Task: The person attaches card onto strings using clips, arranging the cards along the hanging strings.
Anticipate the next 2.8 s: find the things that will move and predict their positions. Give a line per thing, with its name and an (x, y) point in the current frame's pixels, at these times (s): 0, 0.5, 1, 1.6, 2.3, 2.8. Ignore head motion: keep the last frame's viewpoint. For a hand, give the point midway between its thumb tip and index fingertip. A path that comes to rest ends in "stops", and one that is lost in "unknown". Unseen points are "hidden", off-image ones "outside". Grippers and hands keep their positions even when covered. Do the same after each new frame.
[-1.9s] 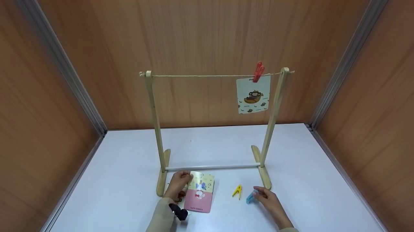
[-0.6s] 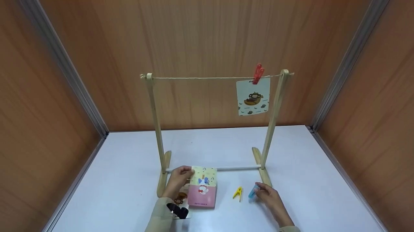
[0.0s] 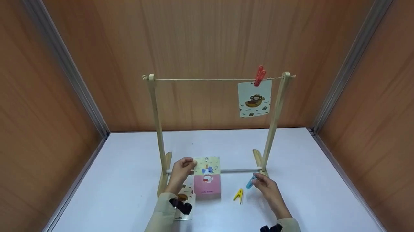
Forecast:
pink and yellow cartoon card: (207, 176) (213, 163) (214, 154) (216, 144) (217, 129) (221, 122)
blue clothespin: (252, 182) (249, 171) (246, 159) (245, 144) (239, 127) (236, 111)
left hand: (193, 161) (197, 150) (198, 142) (200, 133) (201, 118) (204, 109)
right hand: (250, 176) (247, 166) (244, 155) (244, 140) (240, 121) (237, 105)

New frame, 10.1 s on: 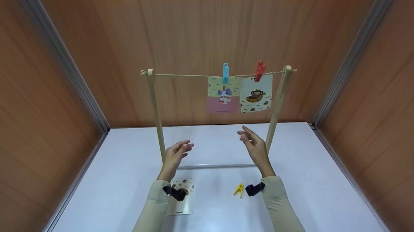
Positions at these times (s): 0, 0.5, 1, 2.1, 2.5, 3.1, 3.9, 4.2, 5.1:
left hand: (185, 143) (179, 160) (178, 171) (177, 181) (179, 185) stops
right hand: (239, 131) (241, 153) (241, 171) (237, 188) (235, 189) (233, 192) (236, 194) stops

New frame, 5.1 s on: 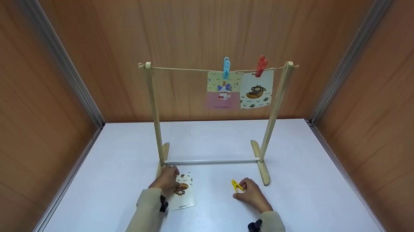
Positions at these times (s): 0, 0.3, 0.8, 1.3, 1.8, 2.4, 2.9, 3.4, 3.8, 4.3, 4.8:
left hand: (177, 180) (178, 181) (178, 182) (180, 181) (176, 179) (175, 176) (176, 174) (177, 171) stops
right hand: (234, 191) (234, 191) (234, 191) (234, 189) (235, 188) (235, 185) (236, 183) (237, 181) (237, 181) (236, 179) (234, 176)

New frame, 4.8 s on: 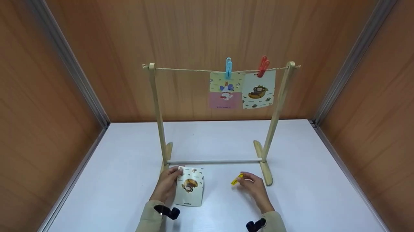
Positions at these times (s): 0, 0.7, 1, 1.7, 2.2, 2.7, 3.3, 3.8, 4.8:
white monkey card: (190, 186) (188, 177) (187, 170) (186, 154) (186, 144) (188, 138) (190, 129) (191, 122) (190, 105)
yellow clothespin: (237, 179) (235, 175) (234, 171) (229, 161) (226, 151) (221, 139) (216, 123) (213, 112) (205, 87)
left hand: (180, 169) (177, 161) (175, 154) (172, 139) (172, 131) (173, 124) (175, 115) (175, 107) (174, 89)
right hand: (236, 176) (234, 170) (232, 168) (227, 158) (225, 148) (220, 135) (215, 120) (212, 108) (206, 82)

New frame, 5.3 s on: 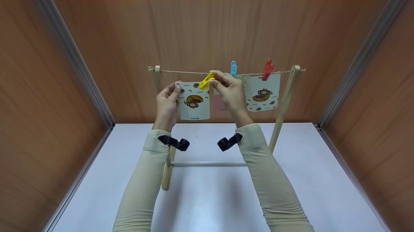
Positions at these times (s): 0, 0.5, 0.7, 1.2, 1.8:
yellow clothespin: (206, 81) (204, 71) (204, 70) (199, 69) (197, 69)
right hand: (207, 76) (206, 67) (205, 64) (201, 63) (197, 63)

